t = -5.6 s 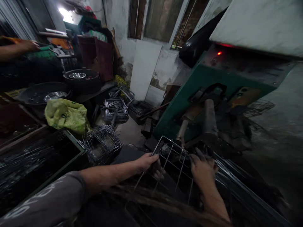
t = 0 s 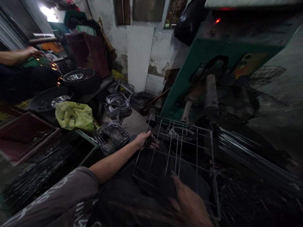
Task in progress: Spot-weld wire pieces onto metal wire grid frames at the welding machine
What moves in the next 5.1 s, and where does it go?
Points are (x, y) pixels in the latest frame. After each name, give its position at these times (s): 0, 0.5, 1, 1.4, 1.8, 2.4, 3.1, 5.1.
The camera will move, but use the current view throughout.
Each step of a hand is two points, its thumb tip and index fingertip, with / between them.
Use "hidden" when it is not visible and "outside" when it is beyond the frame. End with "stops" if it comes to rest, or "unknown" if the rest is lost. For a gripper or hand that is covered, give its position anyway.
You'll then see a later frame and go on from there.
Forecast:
metal wire grid frame: (174, 159) (173, 157) (176, 153) (179, 151) (183, 146) (183, 146) (184, 131) (180, 108)
long wire piece: (177, 156) (175, 156) (178, 153) (181, 148) (184, 143) (184, 144) (185, 134) (183, 109)
left hand: (152, 131)/(153, 136) (152, 131)/(153, 137) (157, 127)/(157, 133) (159, 123)/(160, 129) (162, 120)/(162, 126) (163, 120)/(163, 126) (159, 113)/(160, 118) (160, 97)/(161, 99)
right hand: (175, 198)/(169, 177) (174, 196)/(167, 177) (172, 190)/(167, 173) (174, 182)/(169, 166) (177, 177)/(174, 161) (179, 175)/(177, 160) (195, 160)/(193, 153) (195, 129)/(196, 124)

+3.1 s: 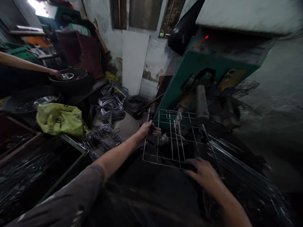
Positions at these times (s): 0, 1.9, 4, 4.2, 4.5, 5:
metal wire grid frame: (176, 139) (173, 115) hidden hidden (167, 144) (170, 147)
long wire piece: (177, 142) (175, 117) hidden hidden hidden hidden
small wire hook: hidden hidden hidden outside outside (188, 184)
left hand: (152, 120)/(153, 124) (154, 103)/(154, 106) unknown
right hand: (186, 169)/(184, 161) (187, 137)/(187, 131) outside outside (198, 225)/(197, 221) (188, 166)/(186, 166)

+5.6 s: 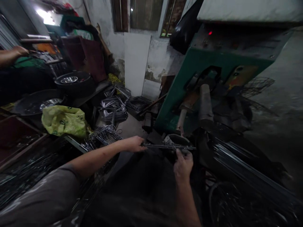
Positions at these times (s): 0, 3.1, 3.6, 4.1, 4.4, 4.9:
metal wire grid frame: (169, 147) (170, 140) (169, 139) (183, 153) (183, 146) (189, 146)
small wire hook: hidden hidden hidden hidden (174, 153) (174, 145)
left hand: (147, 148)/(142, 147) (152, 144)/(148, 142) (153, 142)/(146, 143) (158, 152)/(154, 150) (160, 148)/(155, 147) (165, 146)/(160, 146)

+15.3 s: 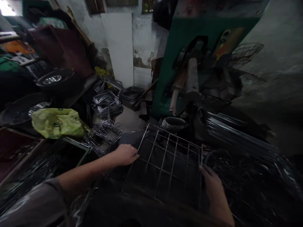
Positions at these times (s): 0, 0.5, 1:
left hand: (139, 155)/(133, 157) (139, 152)/(133, 154) (147, 130)/(146, 129)
right hand: (201, 167)/(200, 167) (198, 164)/(199, 164) (224, 175)/(223, 176)

